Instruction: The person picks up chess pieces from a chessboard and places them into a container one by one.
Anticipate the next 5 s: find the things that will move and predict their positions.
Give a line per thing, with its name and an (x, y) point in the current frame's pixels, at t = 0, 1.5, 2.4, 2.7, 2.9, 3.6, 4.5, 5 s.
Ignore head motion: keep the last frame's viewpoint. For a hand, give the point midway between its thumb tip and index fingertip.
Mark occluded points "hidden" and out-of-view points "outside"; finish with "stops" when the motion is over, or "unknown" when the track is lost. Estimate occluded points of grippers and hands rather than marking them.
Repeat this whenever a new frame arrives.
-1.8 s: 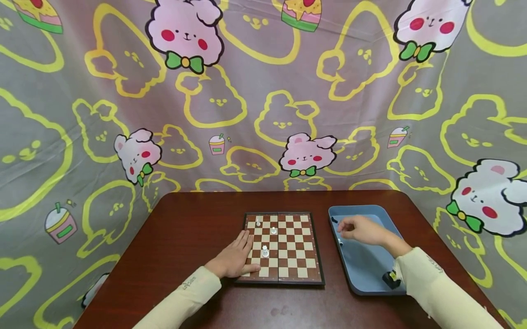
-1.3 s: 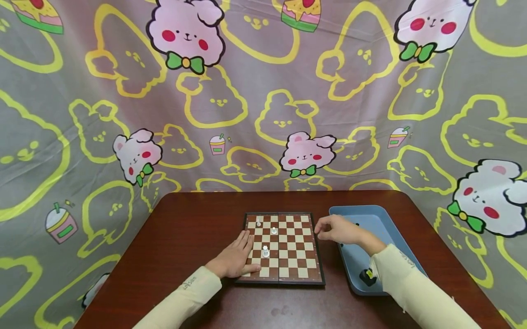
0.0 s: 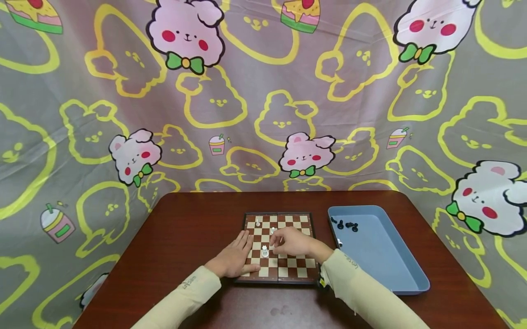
large white chess piece: (264, 251) (273, 247) (303, 233) (319, 230) (329, 230) (356, 231) (350, 237) (350, 237)
right hand: (272, 250) (271, 248) (302, 234) (318, 230) (328, 229) (354, 230) (355, 233) (347, 229)

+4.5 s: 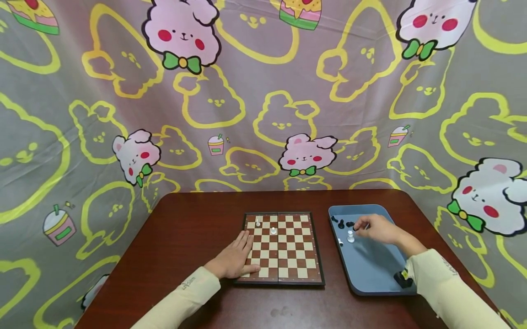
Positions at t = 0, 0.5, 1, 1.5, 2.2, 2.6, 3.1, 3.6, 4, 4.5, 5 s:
slender white chess piece: (273, 230) (273, 230) (273, 230) (273, 230) (273, 230) (272, 231) (272, 231) (283, 230) (295, 226) (324, 226) (350, 228)
right hand: (355, 233) (347, 229) (324, 226) (294, 229) (271, 231) (270, 231) (272, 232) (282, 231) (294, 227) (323, 227) (349, 229)

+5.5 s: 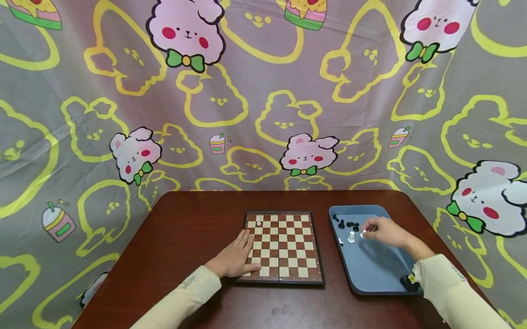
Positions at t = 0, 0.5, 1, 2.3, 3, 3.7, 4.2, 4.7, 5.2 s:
slender white chess piece: (363, 234) (357, 237) (342, 231) stops
short white chess piece: (259, 222) (259, 222) (259, 222) (259, 222) (259, 222) (258, 223) (260, 224) (268, 225) (278, 224)
right hand: (362, 235) (364, 236) (358, 233) (298, 223) (270, 224) (257, 222) (257, 225) (266, 225) (277, 225)

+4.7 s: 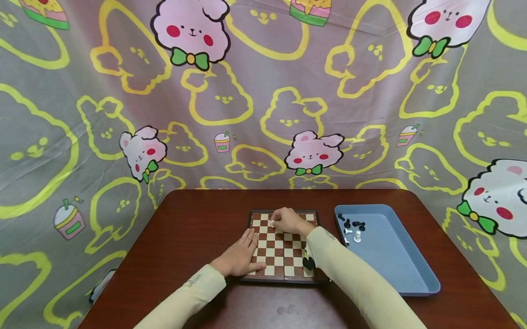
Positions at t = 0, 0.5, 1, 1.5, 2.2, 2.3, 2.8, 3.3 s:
short white chess piece: (273, 224) (283, 224) (301, 224) (329, 223) (362, 230) (364, 232) (369, 240) (363, 249)
right hand: (271, 225) (281, 225) (299, 224) (329, 223) (362, 231) (364, 233) (369, 241) (372, 237)

